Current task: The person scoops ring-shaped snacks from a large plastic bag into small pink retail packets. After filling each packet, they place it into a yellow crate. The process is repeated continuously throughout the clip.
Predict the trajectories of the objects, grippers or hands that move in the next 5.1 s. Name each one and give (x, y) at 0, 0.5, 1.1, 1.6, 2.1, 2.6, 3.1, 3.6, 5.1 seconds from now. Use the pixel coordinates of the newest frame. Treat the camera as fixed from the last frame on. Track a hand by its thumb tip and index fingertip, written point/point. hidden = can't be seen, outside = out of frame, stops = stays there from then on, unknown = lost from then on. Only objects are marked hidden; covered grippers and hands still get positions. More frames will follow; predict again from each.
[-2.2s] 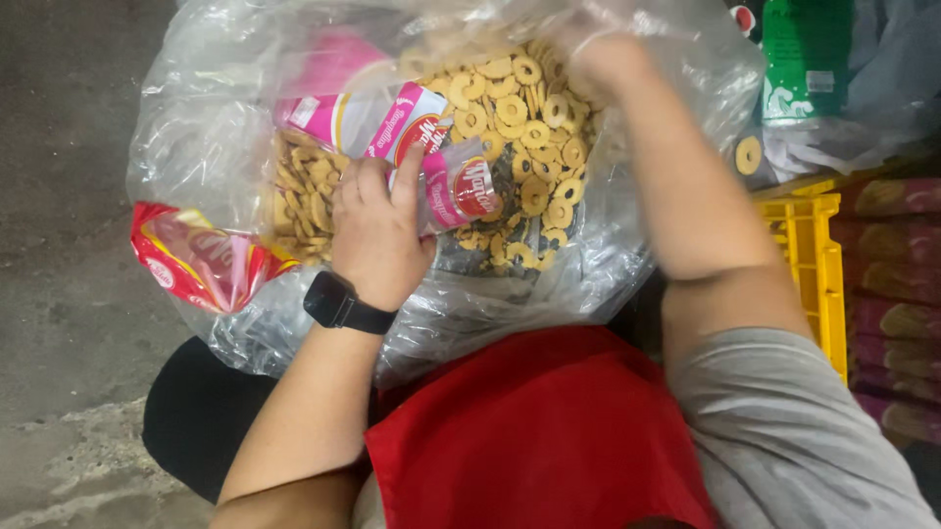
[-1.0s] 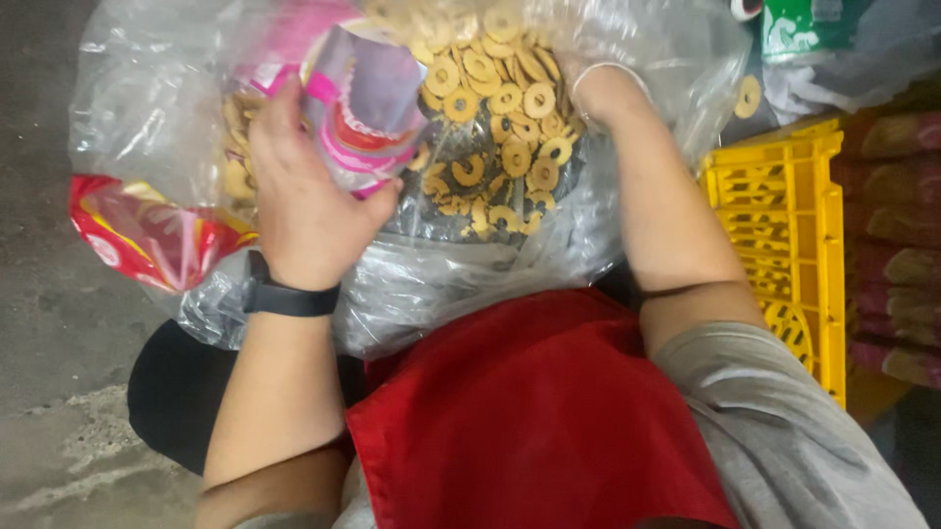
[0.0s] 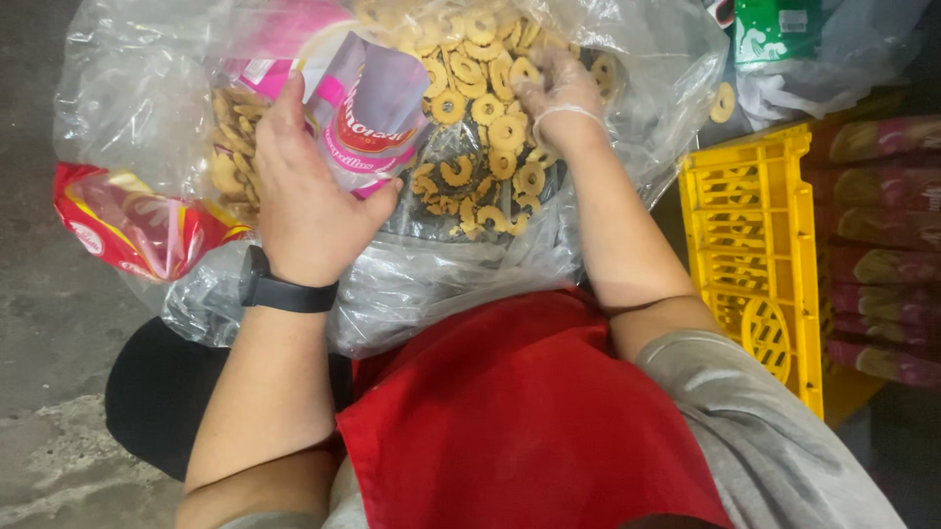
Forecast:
pink snack packet: (370, 123) (371, 121) (369, 121) (371, 122) (366, 121) (368, 120) (368, 118) (383, 135) (435, 178)
handful of ring-shaped snacks: (525, 73) (505, 72) (534, 72) (507, 143) (482, 109) (498, 133) (451, 120) (490, 87) (422, 180)
left hand: (386, 180)/(286, 80) (386, 179)/(290, 81) (384, 179)/(289, 80) (383, 179)/(289, 83) (383, 177)/(284, 80) (382, 177)/(284, 80) (381, 179)/(288, 72) (374, 185)/(327, 80) (380, 149)/(417, 150)
right hand: (520, 85)/(533, 61) (494, 78)/(506, 54) (529, 83)/(546, 48) (510, 165)/(500, 123) (469, 124)/(494, 85) (491, 146)/(480, 103) (443, 123)/(454, 83) (469, 120)/(476, 67) (469, 174)/(463, 147)

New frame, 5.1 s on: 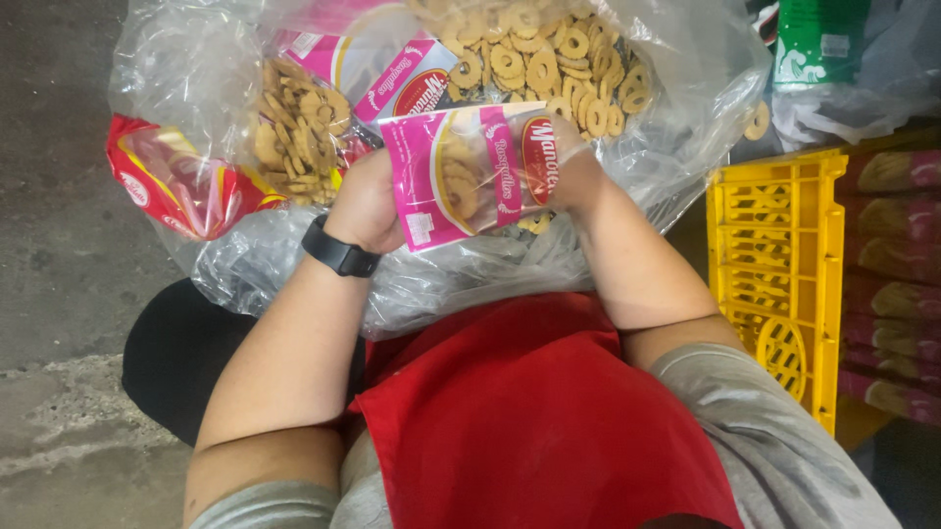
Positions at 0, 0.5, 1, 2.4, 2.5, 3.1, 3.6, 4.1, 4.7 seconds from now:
pink snack packet: (470, 172) (361, 93) (350, 99) (377, 108) (378, 107) (417, 129) (443, 140) (456, 156) (480, 163)
handful of ring-shaped snacks: (457, 173) (337, 106) (329, 109) (359, 117) (360, 114) (405, 141) (436, 151) (442, 160) (459, 171)
handful of ring-shaped snacks: hidden hidden (595, 69) (562, 58) (566, 57) (571, 104) (565, 118) (563, 148) (493, 165)
left hand: (422, 138)/(458, 142) (292, 85)/(324, 66) (276, 92)/(294, 60) (313, 102)/(325, 64) (313, 102)/(325, 64) (365, 115)/(378, 85) (386, 121)/(410, 107) (414, 141)/(430, 108) (424, 140)/(446, 112)
right hand: (503, 172)/(499, 144) (595, 66)/(595, 54) (586, 68)/(586, 58) (547, 87)/(557, 66) (549, 88)/(563, 59) (596, 116)/(563, 76) (566, 143)/(575, 74) (550, 175)/(584, 123) (552, 115)/(533, 113)

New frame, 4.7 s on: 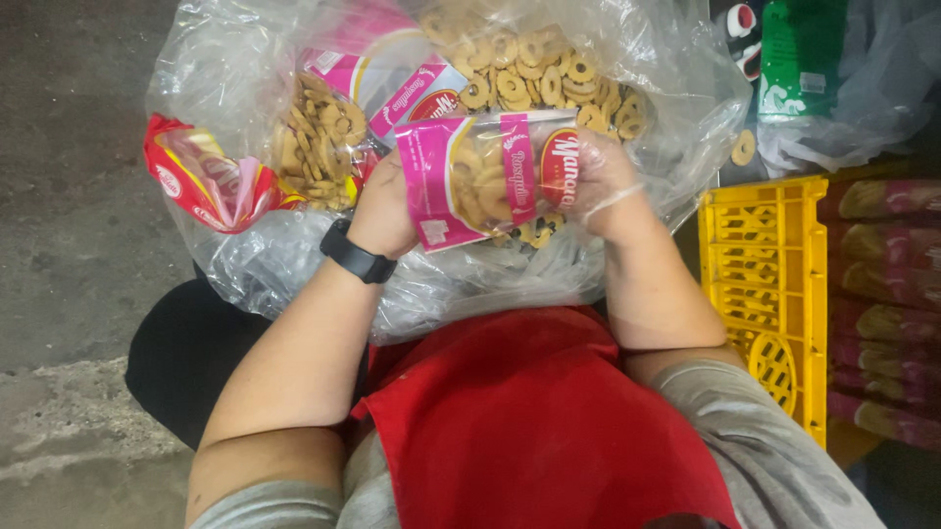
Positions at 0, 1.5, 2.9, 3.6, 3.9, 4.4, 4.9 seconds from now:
pink snack packet: (488, 176) (920, 226) (842, 244) hidden hidden hidden hidden
pink snack packet: (385, 85) (385, 85) (385, 85) (411, 94) (461, 185) (477, 172) (477, 165)
left hand: (437, 152)/(458, 128) (436, 216)/(455, 170) (396, 176)/(390, 164) (421, 146)/(411, 149) (453, 190)/(461, 178) (466, 207)/(454, 206) (456, 183)/(445, 190)
right hand: (557, 135)/(539, 132) (931, 268)/outside (814, 300)/(847, 278) (613, 218)/(615, 176) (514, 155)/(507, 110) (527, 184)/(511, 166) (503, 203)/(482, 191)

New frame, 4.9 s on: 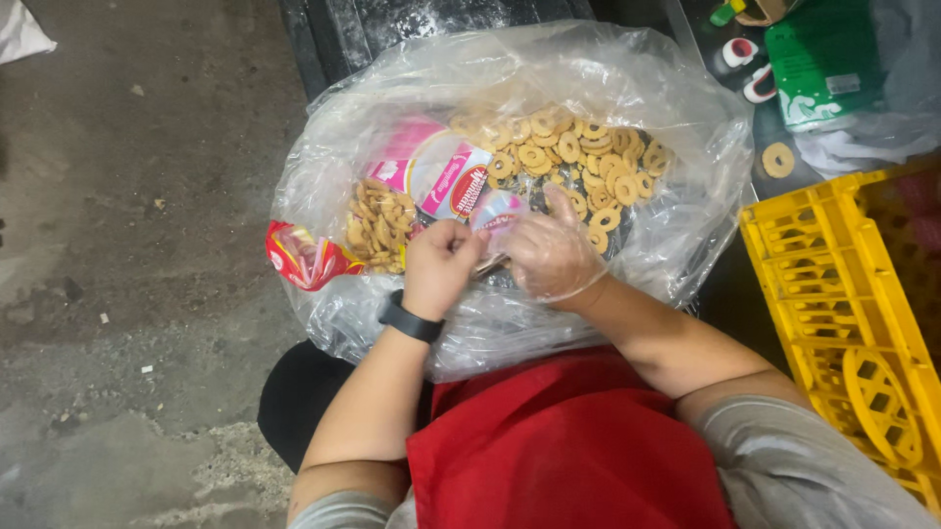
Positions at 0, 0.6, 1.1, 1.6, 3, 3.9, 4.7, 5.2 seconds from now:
pink snack packet: (494, 223) (509, 217) (496, 212) (500, 199) (496, 236) (495, 225) (499, 223) (502, 222)
left hand: (482, 241)/(474, 248) (477, 226)/(459, 218) (465, 222)/(446, 234) (450, 213)/(451, 215) (488, 271)/(480, 196) (492, 273)/(462, 185) stops
right hand: (519, 250)/(497, 242) (554, 205)/(550, 200) (536, 214)/(534, 209) (549, 214)/(536, 214) (552, 203)/(550, 211) (619, 160)/(634, 136) (595, 144)/(595, 123) (593, 177)/(604, 141)

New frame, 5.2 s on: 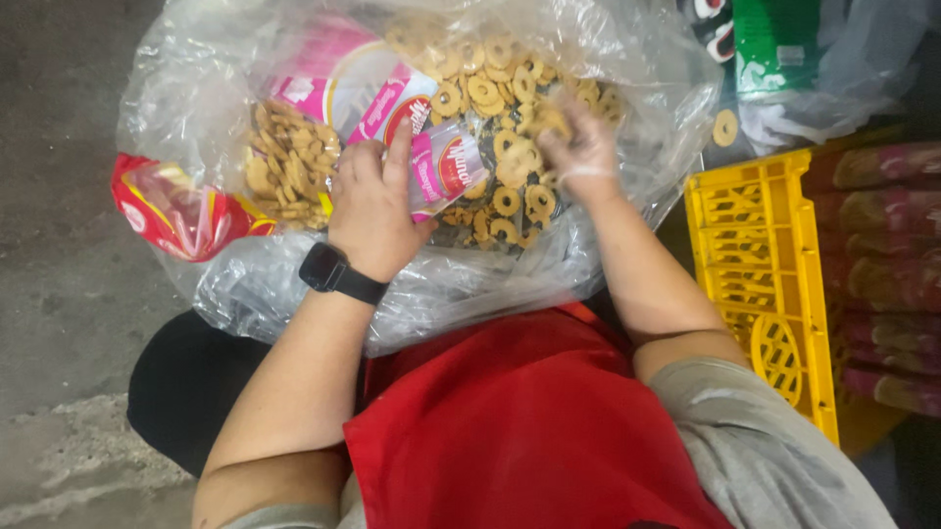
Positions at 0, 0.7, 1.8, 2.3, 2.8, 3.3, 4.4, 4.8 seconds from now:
pink snack packet: (440, 168) (433, 166) (438, 174) (473, 184) (482, 185) (483, 188) (484, 201) (473, 178)
handful of ring-shaped snacks: (553, 121) (502, 130) (489, 158) (484, 173) (478, 181) (471, 179) (467, 198) (463, 185)
left hand: (430, 226)/(401, 118) (428, 221)/(391, 115) (428, 224)/(409, 123) (397, 151)/(408, 128) (412, 169)/(447, 160) (428, 171)/(455, 158) (426, 169)/(449, 161) (423, 170)/(443, 154)
right hand: (538, 124)/(553, 84) (503, 147)/(498, 112) (483, 171)/(471, 134) (502, 145)/(488, 150) (530, 132)/(511, 144) (533, 125)/(517, 137) (528, 159)/(519, 162) (555, 132)/(546, 137)

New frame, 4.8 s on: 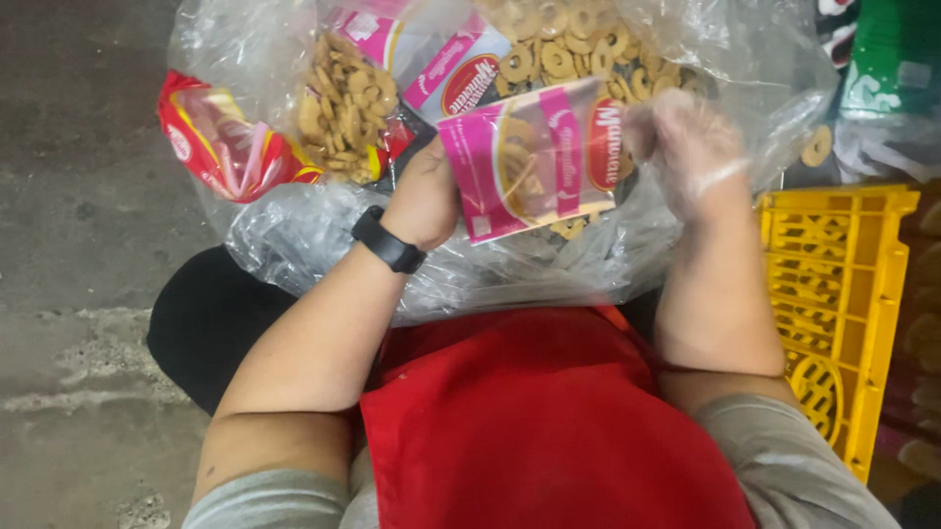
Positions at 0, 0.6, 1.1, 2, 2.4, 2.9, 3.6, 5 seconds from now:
pink snack packet: (531, 159) (533, 167) (387, 82) (429, 98) (424, 97) (428, 96) (433, 102) (456, 112)
handful of ring-shaped snacks: (519, 165) (511, 167) (350, 86) (404, 106) (401, 99) (404, 101) (410, 101) (434, 125)
handful of ring-shaped snacks: hidden hidden hidden (594, 124) (586, 111) (592, 114) (605, 113) (575, 181)
left hand: (480, 141)/(504, 127) (474, 142)/(501, 136) (340, 73)/(361, 88) (351, 80)/(391, 61) (350, 79)/(389, 52) (345, 72)/(373, 65) (365, 86)/(398, 64) (398, 87)/(427, 72)
right hand: (630, 124)/(618, 127) (611, 148)/(584, 145) (646, 82)/(642, 84) (589, 132)/(595, 124) (581, 130)/(578, 123) (585, 125)/(594, 96) (601, 131)/(603, 103) (562, 212)/(566, 171)

